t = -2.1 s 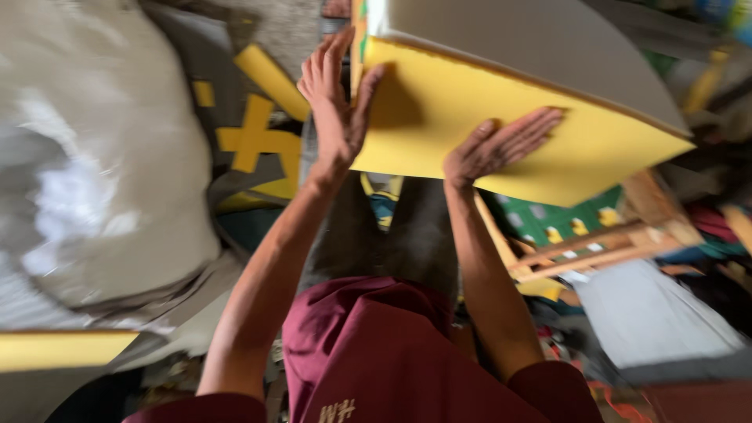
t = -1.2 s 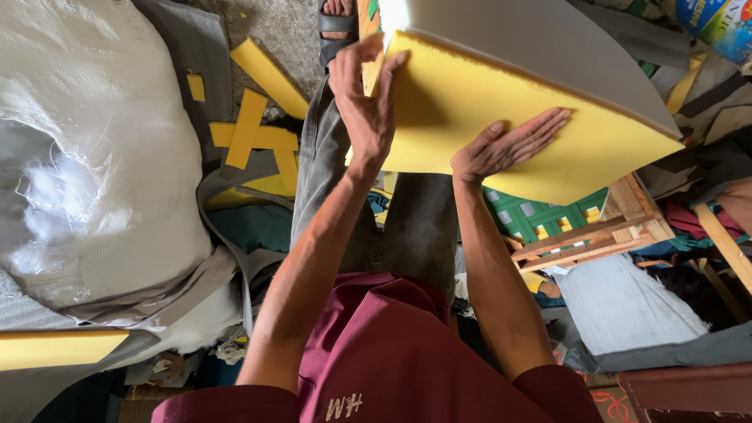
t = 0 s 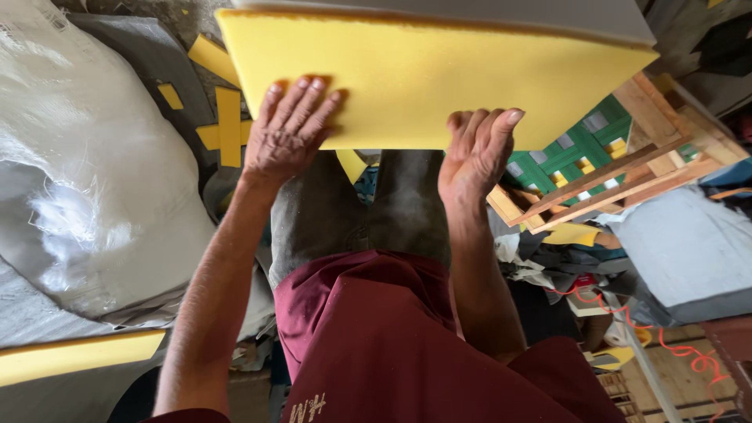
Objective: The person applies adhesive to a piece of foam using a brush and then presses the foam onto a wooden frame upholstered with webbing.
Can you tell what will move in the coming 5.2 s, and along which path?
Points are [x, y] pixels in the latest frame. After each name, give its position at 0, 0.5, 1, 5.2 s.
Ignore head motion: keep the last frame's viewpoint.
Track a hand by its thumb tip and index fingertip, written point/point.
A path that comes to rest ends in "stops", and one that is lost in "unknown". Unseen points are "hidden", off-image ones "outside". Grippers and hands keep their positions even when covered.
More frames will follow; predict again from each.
large yellow foam sheet: [423, 85] [417, 79] [435, 75] hidden
right hand: [515, 122]/[485, 138] [541, 127]/[511, 92] [503, 97]/[503, 107] unknown

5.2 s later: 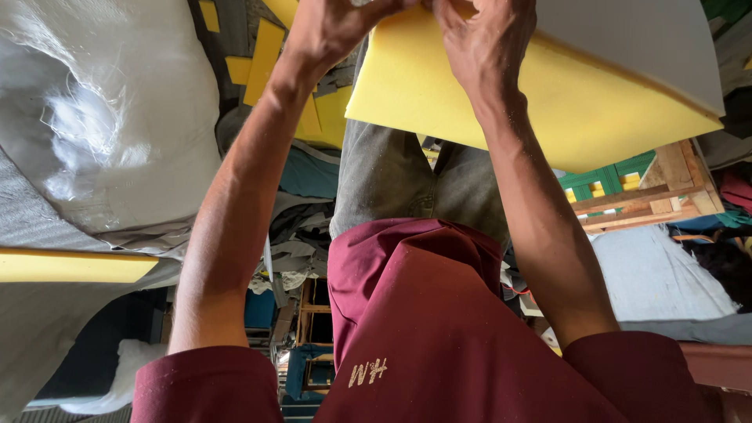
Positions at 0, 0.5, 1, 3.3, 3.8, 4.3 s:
large yellow foam sheet: hidden [514, 90] [522, 91] [530, 88] stops

